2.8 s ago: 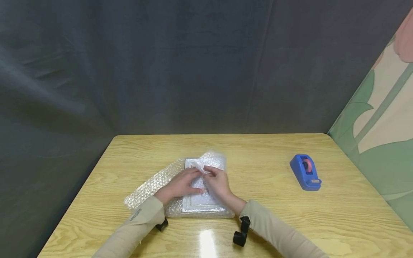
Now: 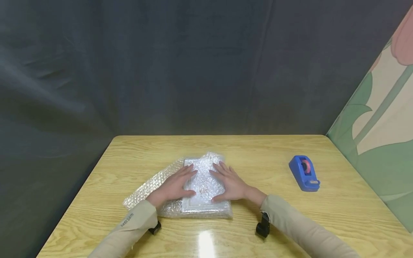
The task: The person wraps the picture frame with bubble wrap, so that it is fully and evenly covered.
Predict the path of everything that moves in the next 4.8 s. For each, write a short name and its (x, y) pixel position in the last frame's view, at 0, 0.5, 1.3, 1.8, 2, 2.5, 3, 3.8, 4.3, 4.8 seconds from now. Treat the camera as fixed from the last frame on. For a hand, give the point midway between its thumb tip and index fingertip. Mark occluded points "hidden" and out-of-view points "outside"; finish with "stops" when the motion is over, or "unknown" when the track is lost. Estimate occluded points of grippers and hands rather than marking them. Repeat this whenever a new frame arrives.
clear bubble wrap sheet: (190, 188) (190, 189) (190, 189) (189, 189) (189, 189) (189, 188) (192, 187) (203, 186) stops
left hand: (201, 182) (200, 183) (154, 179) (141, 194) (140, 199) (143, 188) (154, 178) (197, 175) (208, 183) (216, 193)

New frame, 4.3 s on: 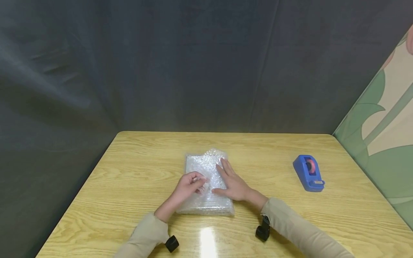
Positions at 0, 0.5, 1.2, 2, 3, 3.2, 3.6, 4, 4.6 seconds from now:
left hand: (210, 181) (217, 191) (197, 179) (197, 180) (202, 174) (204, 175) (207, 174) stops

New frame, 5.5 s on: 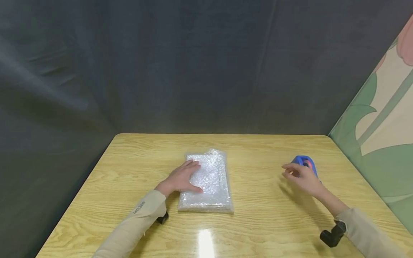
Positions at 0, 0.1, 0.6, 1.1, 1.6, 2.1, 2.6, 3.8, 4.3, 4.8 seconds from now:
piece of clear tape: hidden hidden hidden hidden hidden hidden (321, 186) (320, 202) (319, 196) (282, 186)
right hand: (288, 171) (296, 171) (324, 178) (319, 181) (319, 182) (321, 180) (327, 189) (327, 205) (325, 198) (287, 187)

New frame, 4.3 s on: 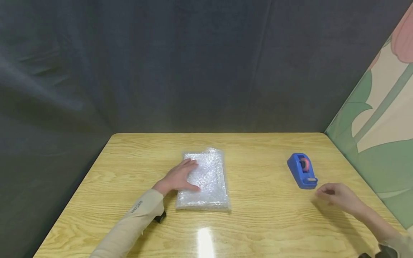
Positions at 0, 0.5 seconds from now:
piece of clear tape: (315, 193) (279, 184)
right hand: (321, 195) (283, 184)

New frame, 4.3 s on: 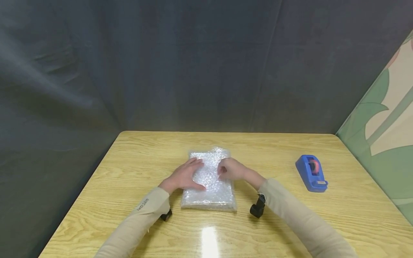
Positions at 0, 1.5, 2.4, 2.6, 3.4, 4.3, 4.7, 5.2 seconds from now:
piece of clear tape: (218, 178) (225, 177) (217, 175) (217, 175) (211, 175) stops
right hand: (224, 176) (230, 176) (222, 177) (222, 176) (217, 176) (214, 174) stops

